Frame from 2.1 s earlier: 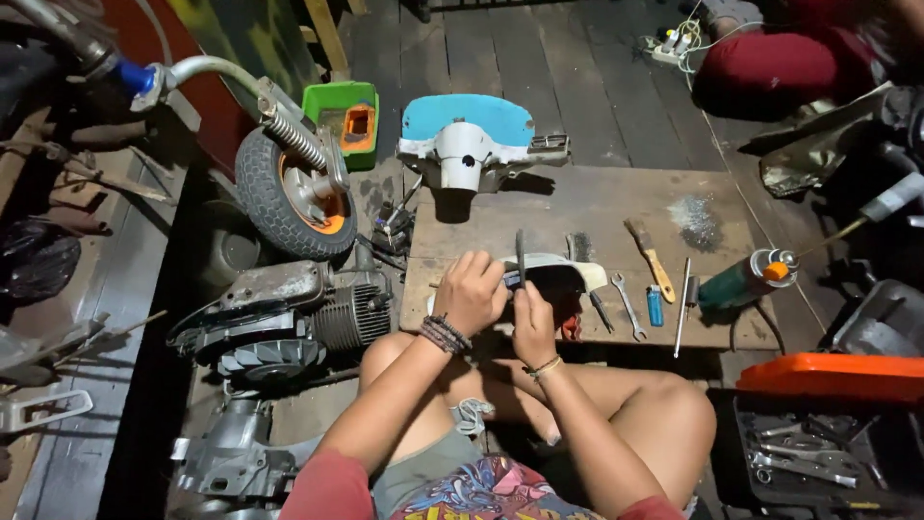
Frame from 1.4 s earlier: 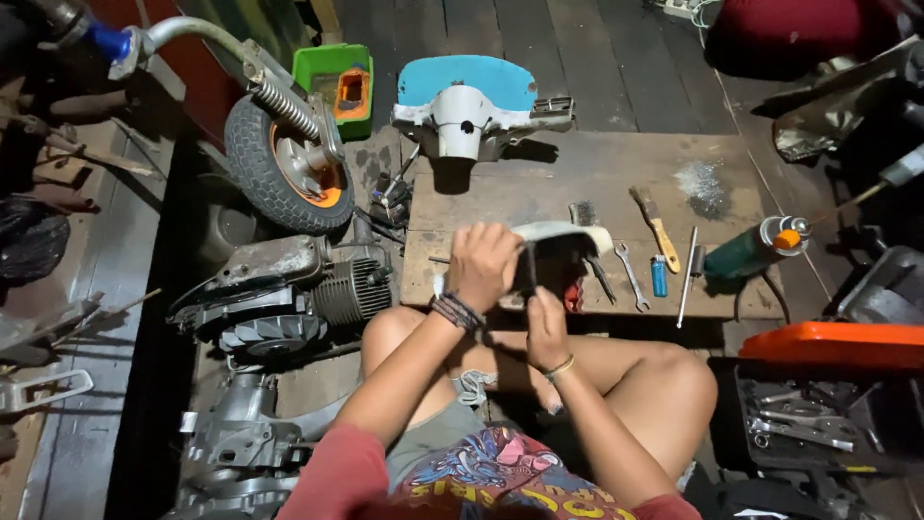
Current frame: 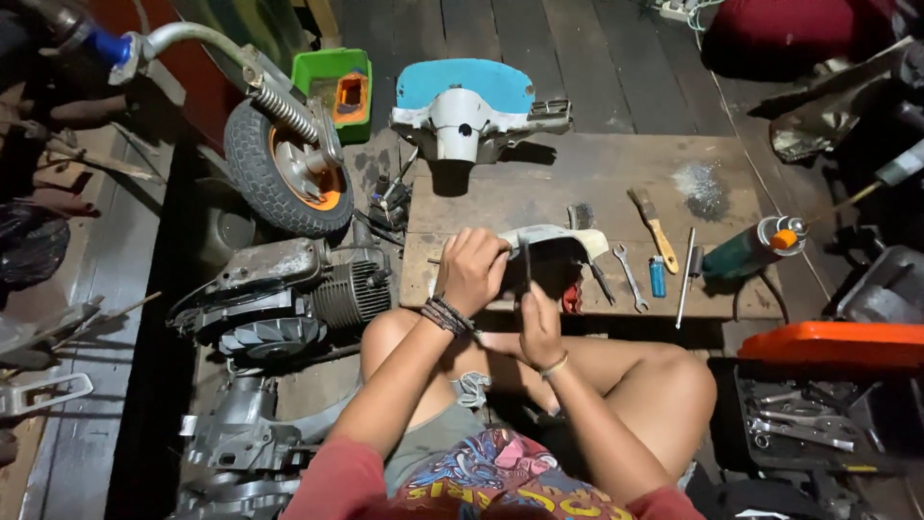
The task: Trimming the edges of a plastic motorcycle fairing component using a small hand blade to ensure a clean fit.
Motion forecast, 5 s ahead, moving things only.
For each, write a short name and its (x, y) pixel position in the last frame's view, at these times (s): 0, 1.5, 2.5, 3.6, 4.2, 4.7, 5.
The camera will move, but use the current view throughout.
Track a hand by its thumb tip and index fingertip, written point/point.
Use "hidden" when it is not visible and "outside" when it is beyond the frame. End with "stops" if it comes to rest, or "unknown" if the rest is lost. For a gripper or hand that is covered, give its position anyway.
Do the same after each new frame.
white curved plastic fairing piece: (534, 240) (529, 261) (541, 242) (532, 241) (535, 249) (532, 245) (530, 239)
left hand: (509, 250)/(505, 249) (531, 279)/(528, 275) (511, 251)/(507, 249) (501, 249)/(497, 248) (509, 257)/(505, 257) (501, 257)/(499, 257) (496, 253)/(494, 255)
right hand: (531, 298)/(511, 293) (544, 290)/(518, 290) (535, 311)/(516, 322) (532, 310)/(513, 302) (534, 298)/(516, 282) (537, 307)/(517, 299) (528, 298)/(511, 283)

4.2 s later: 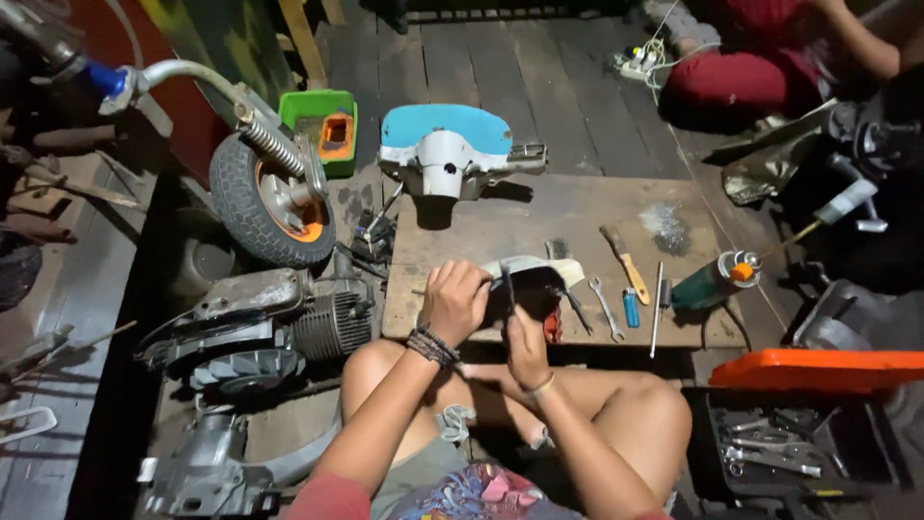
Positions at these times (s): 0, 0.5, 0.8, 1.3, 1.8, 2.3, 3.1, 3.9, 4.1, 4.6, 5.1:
white curved plastic fairing piece: (515, 273) (512, 269) (510, 263) (508, 256) (508, 257) (510, 257) (513, 264) (527, 296) (530, 290) (520, 289) (523, 270)
dark flat hand blade: (510, 293) (514, 299) (496, 293) (501, 283) (501, 283) (517, 280) (502, 300) (520, 277) (515, 270) (501, 276) (505, 261)
left hand: (490, 281)/(487, 280) (483, 281)/(481, 280) (478, 277)/(477, 279) (477, 281)/(477, 277) (479, 283)/(484, 276) (488, 270)/(483, 272) (487, 275)/(483, 276) (497, 298)/(486, 300) (501, 295)/(495, 293) (490, 299)/(486, 294) (495, 280)/(491, 279)
right hand: (515, 321)/(497, 306) (518, 329)/(498, 322) (509, 321)/(493, 307) (502, 311)/(487, 299) (502, 314)/(485, 297) (519, 310)/(497, 299) (508, 330)/(490, 328) (533, 314)/(508, 311) (528, 305)/(510, 301) (515, 306)/(490, 303) (517, 290)/(492, 295)

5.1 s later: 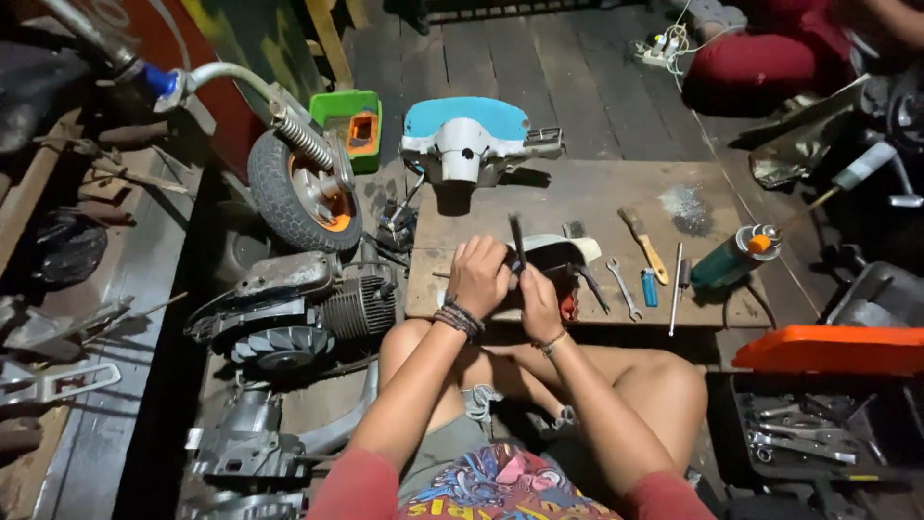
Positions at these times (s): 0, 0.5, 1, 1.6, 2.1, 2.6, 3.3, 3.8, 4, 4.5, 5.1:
white curved plastic fairing piece: (534, 250) (537, 244) (529, 245) (524, 238) (523, 238) (523, 236) (522, 224) stops
dark flat hand blade: (518, 244) (516, 249) (515, 243) (522, 275) (520, 273) (543, 258) (535, 269) (525, 270) (520, 244) (525, 242) (525, 262)
left hand: (507, 260)/(504, 259) (501, 251)/(497, 253) (499, 255)/(497, 254) (502, 250)/(500, 249) (500, 249)/(497, 247) (502, 248)/(497, 247) (501, 240)/(497, 240) (497, 241)/(492, 241) (508, 244)/(503, 243) (508, 241)/(502, 240) (502, 239)/(496, 241)
right hand: (530, 272)/(505, 278) (527, 278)/(506, 291) (526, 268)/(502, 283) (531, 301)/(513, 320) (529, 300)/(508, 296) (547, 289)/(538, 285) (530, 303)/(526, 301) (524, 302)/(520, 301) (522, 273)/(515, 271) (526, 273)/(519, 270) (527, 287)/(526, 283)

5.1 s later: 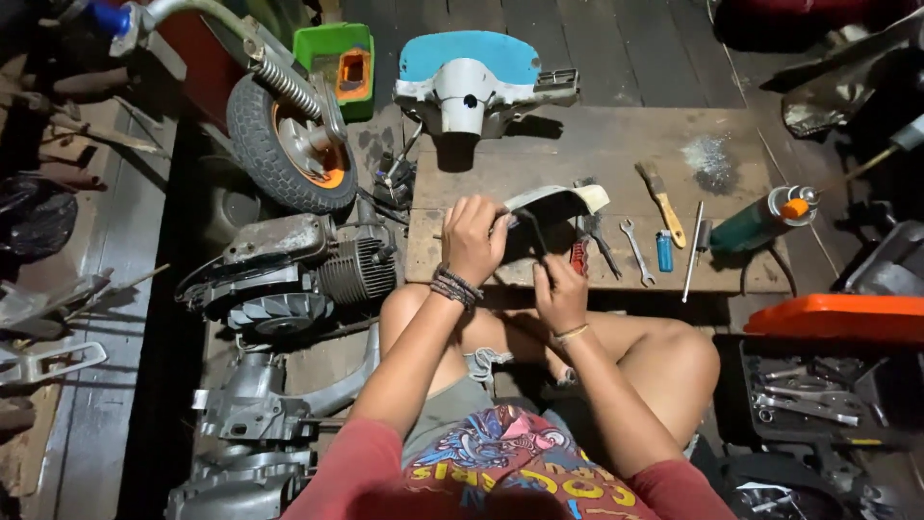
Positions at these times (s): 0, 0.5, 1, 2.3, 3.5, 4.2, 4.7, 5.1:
dark flat hand blade: (534, 237) (536, 233) (519, 223) (536, 254) (545, 234) (520, 232) (518, 229) (530, 226)
right hand: (536, 264)/(535, 260) (539, 265)/(537, 261) (523, 255)/(518, 248) (536, 286)/(532, 280) (538, 264)/(533, 262) (520, 259)/(517, 262) (520, 257)/(515, 257) (532, 258)/(526, 258)

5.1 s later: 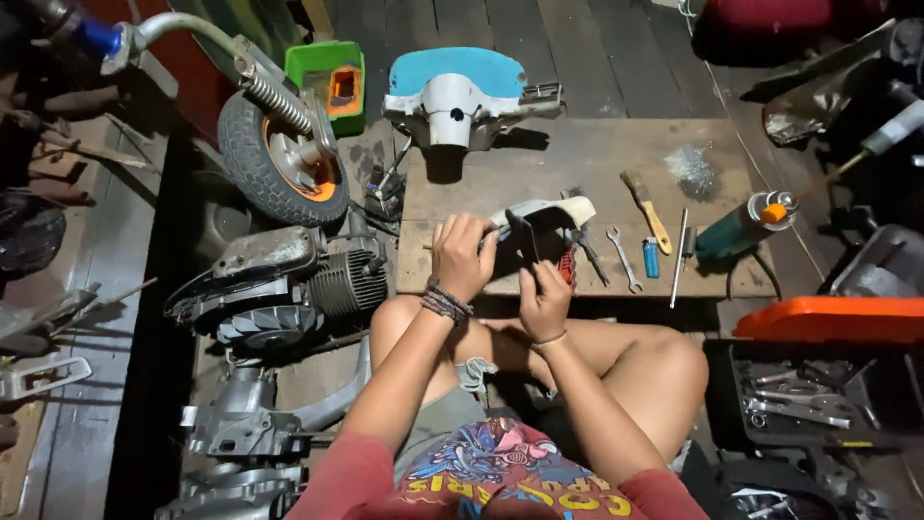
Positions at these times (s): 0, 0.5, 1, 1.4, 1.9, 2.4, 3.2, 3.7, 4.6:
dark flat hand blade: (523, 238) (510, 241) (518, 246) (528, 263) (545, 260) (521, 252) (555, 223) (545, 197) (559, 240)
left hand: (498, 231)/(493, 231) (487, 227)/(482, 228) (494, 234)/(491, 233) (495, 233)/(493, 234) (492, 230)/(489, 234) (488, 232)/(485, 232) (485, 230)/(480, 234) (514, 223)/(504, 220) (522, 221)/(512, 221)
right hand: (525, 269)/(519, 269) (517, 272)/(511, 266) (521, 278)/(515, 272) (531, 294)/(528, 285) (548, 295)/(544, 286) (529, 288)/(525, 282) (560, 252)/(554, 239) (547, 228)/(547, 210) (552, 269)/(548, 259)

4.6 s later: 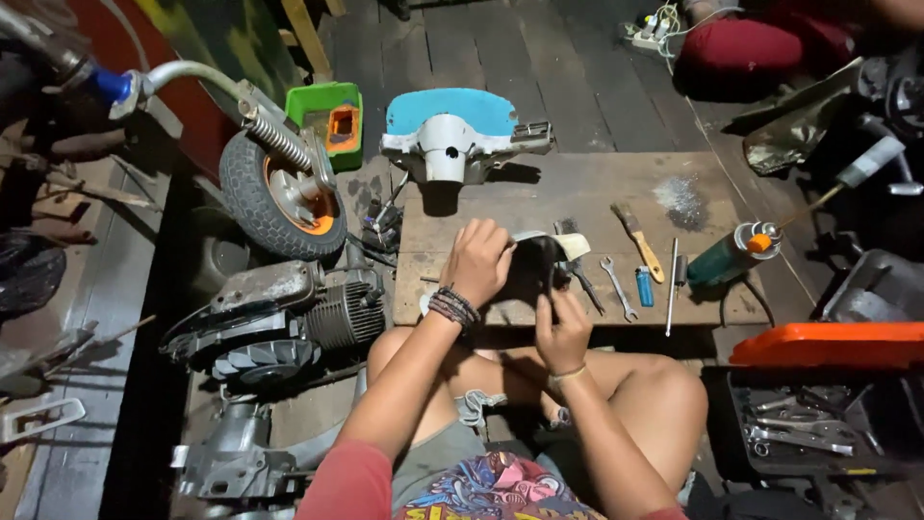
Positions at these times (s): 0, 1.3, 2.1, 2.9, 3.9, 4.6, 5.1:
dark flat hand blade: (549, 267) (531, 237) (542, 271) (539, 255) (542, 274) (566, 253) (556, 240)
left hand: (512, 250)/(503, 250) (518, 255)/(511, 253) (518, 253)/(508, 252) (527, 270)/(518, 268) (513, 256)/(505, 257) (517, 260)/(510, 260) (518, 262)/(513, 258)
right hand: (543, 295)/(539, 286) (530, 269)/(527, 258) (542, 303)/(539, 291) (535, 285)/(532, 273) (538, 303)/(534, 296) (569, 290)/(554, 287) (551, 279)/(555, 271)

